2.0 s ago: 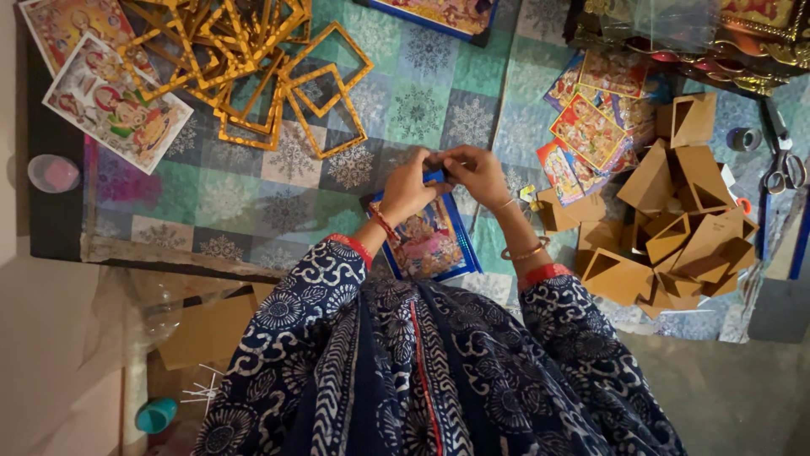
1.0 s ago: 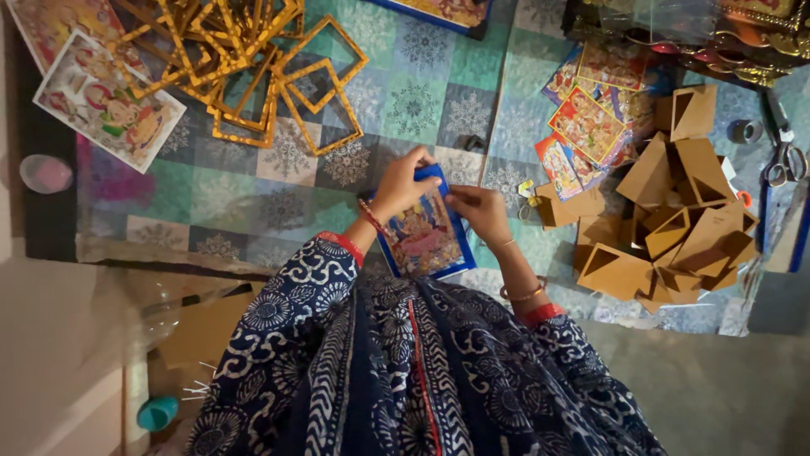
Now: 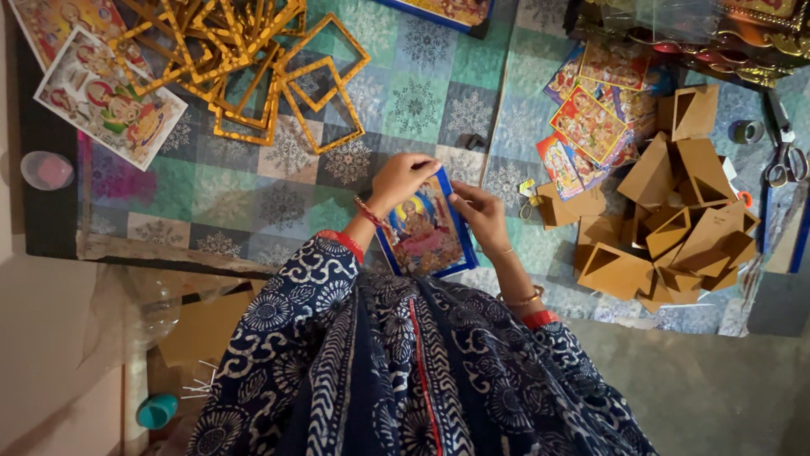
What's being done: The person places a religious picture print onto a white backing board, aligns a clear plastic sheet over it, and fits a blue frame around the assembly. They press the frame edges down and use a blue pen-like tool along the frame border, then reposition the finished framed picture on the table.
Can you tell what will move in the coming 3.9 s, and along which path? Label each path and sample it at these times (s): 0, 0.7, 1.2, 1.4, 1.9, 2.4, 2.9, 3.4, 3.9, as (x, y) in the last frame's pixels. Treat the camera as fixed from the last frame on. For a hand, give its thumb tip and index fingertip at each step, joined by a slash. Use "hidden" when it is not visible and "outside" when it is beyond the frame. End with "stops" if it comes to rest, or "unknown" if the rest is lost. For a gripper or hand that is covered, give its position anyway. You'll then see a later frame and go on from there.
small black corner piece: (475, 141) (475, 141) (475, 141) (475, 141) (475, 141) (475, 141) (475, 141) (474, 143) (462, 164)
left hand: (439, 165)/(436, 165) (436, 163)/(433, 168) (435, 162)/(432, 166) (439, 165)/(434, 168) (436, 165)/(435, 163) (437, 166)/(436, 165) (442, 171)/(441, 166) (459, 180)/(451, 173) (447, 178)/(434, 160)
right hand: (453, 199)/(452, 184) (451, 197)/(449, 181) (449, 195)/(448, 180) (451, 196)/(450, 180) (452, 195)/(452, 180) (451, 194)/(450, 180) (451, 198)/(451, 183) (483, 141)/(478, 126) (470, 166)/(470, 156)

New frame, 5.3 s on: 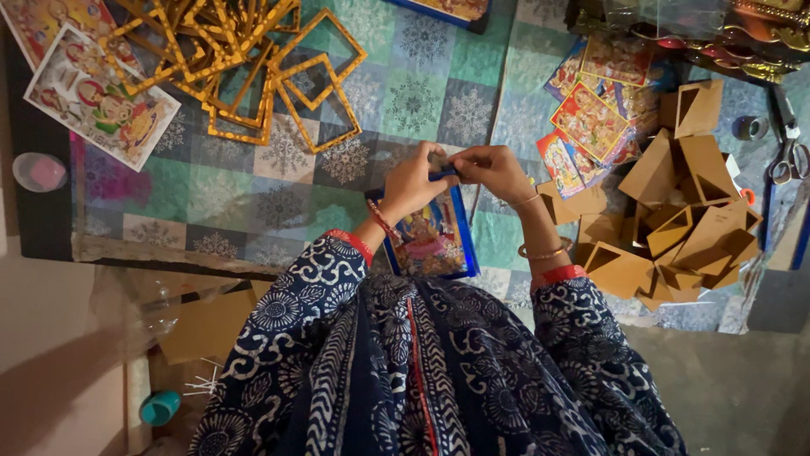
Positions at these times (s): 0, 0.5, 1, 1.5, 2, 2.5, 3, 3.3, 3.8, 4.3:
blue-framed deity picture: (427, 229) (427, 230) (427, 231) (426, 228) (425, 229) (425, 230) (418, 213) (415, 173) (429, 174) (427, 173)
small black corner piece: (449, 166) (451, 165) (447, 165) (452, 167) (450, 169) (447, 171) (422, 146) (380, 107) (392, 112) (382, 116)
left hand: (455, 180)/(439, 154) (455, 185)/(441, 154) (454, 182)/(439, 154) (450, 171)/(445, 156) (444, 175)/(447, 161) (443, 177)/(444, 165) (425, 150)/(430, 136) (386, 107)/(389, 96) (388, 115)/(392, 93) (379, 124)/(389, 97)
right hand: (459, 163)/(454, 161) (460, 163)/(453, 162) (461, 167)/(453, 160) (465, 170)/(460, 160) (454, 186)/(456, 164) (445, 196)/(451, 165) (450, 179)/(465, 147) (477, 203)/(504, 181) (470, 203)/(487, 177) (466, 197)/(483, 170)

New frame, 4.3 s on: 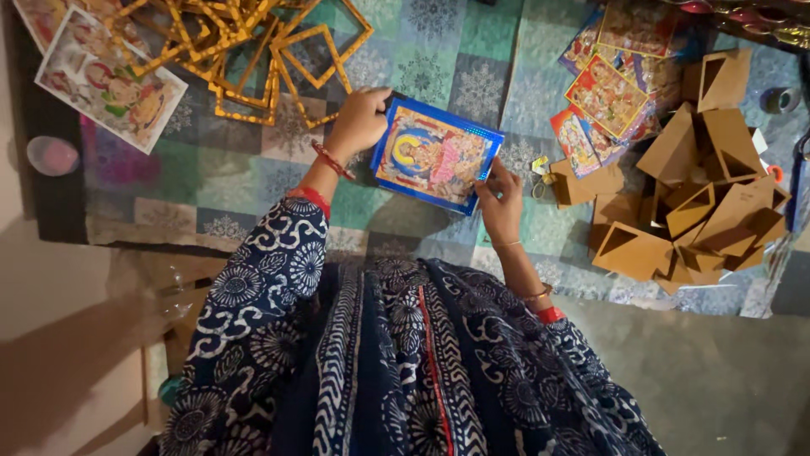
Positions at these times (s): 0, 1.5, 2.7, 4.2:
blue-framed deity picture: (437, 156) (394, 178) (412, 167) (441, 149)
small black corner piece: (391, 98) (355, 123) (366, 112) (401, 90)
long blue frame strip: outside outside hidden (452, 172)
short blue frame strip: (794, 196) (791, 191) hidden (526, 190)
left hand: (387, 106)/(398, 78) (352, 149)/(322, 121) (355, 135)/(335, 118) (390, 205)/(403, 203)
right hand: (477, 181)/(494, 153) (763, 189)/(788, 192) outside (474, 198)/(481, 171)

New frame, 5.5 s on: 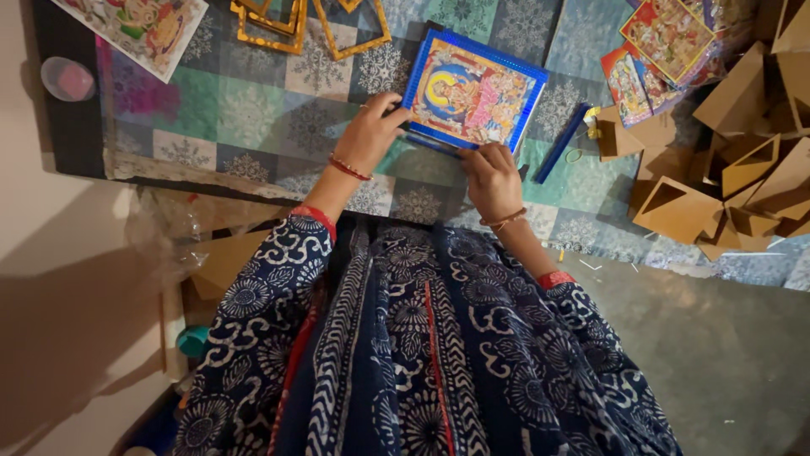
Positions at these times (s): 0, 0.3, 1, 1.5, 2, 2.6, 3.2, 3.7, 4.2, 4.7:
left hand: (400, 134)/(409, 117) (398, 128)/(410, 117) (395, 131)/(403, 116) (393, 127)/(402, 115) (389, 120)/(400, 116) (403, 141)/(398, 117) (404, 139)/(400, 93) (399, 139)/(401, 108) (390, 132)/(394, 116) (401, 138)/(396, 119)
right hand: (468, 163)/(462, 153) (469, 161)/(464, 153) (463, 159)/(464, 152) (461, 156)/(465, 151) (461, 156)/(464, 151) (457, 156)/(467, 152) (485, 173)/(527, 136) (485, 172)/(511, 142) (483, 166)/(501, 146) (488, 169)/(515, 145)

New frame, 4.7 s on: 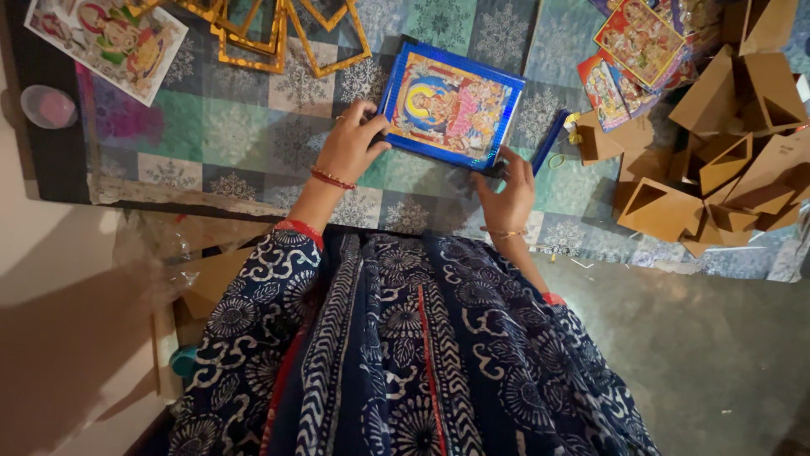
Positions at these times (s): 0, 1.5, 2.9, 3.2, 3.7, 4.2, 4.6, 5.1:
small black corner piece: (408, 42) (394, 45) (385, 56) (386, 55) (389, 50) (397, 53) stops
long blue frame strip: (437, 155) (444, 159) (449, 165) (454, 177) (453, 177) (446, 174) (457, 166) (469, 171)
left hand: (388, 149)/(382, 131) (400, 105)/(389, 105) (401, 118)/(377, 79) (402, 121)/(376, 78) (408, 119)/(381, 77) (410, 125)/(392, 84) (413, 133)/(387, 78) (413, 136)/(388, 87)
right hand: (475, 176)/(500, 151) (515, 156)/(516, 147) (520, 151)/(517, 147) (519, 151)/(515, 147) (510, 154)/(516, 133) (516, 152)/(524, 142) (527, 152)/(517, 144) (527, 154)/(519, 147)

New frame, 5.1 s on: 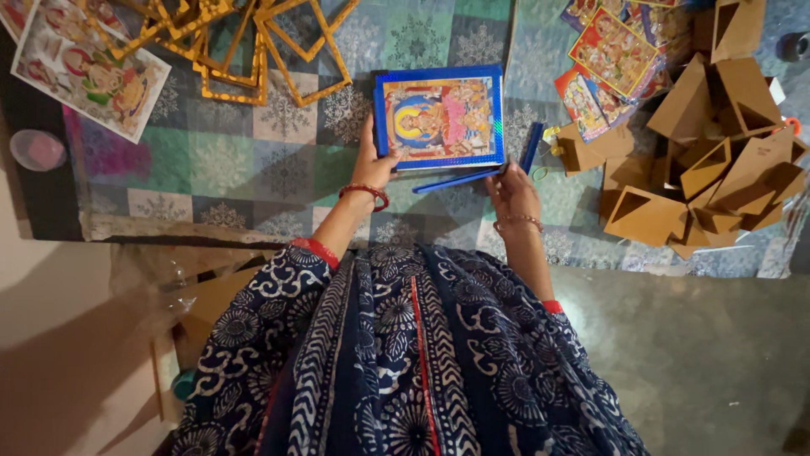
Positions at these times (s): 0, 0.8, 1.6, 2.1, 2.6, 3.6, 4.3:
long blue frame strip: (459, 180) (468, 188) (450, 166) (458, 164) (455, 166) (456, 171) (456, 173)
left hand: (402, 150)/(374, 104) (403, 149)/(375, 105) (406, 145)/(378, 98) (417, 150)/(385, 104) (407, 157)/(380, 110) (398, 166)/(382, 113) (399, 171)/(387, 113)
right hand: (515, 159)/(506, 153) (526, 157)/(521, 146) (521, 153)/(516, 145) (485, 151)/(534, 142) (482, 155)/(528, 146) (483, 158)/(523, 154) (481, 160)/(520, 156)

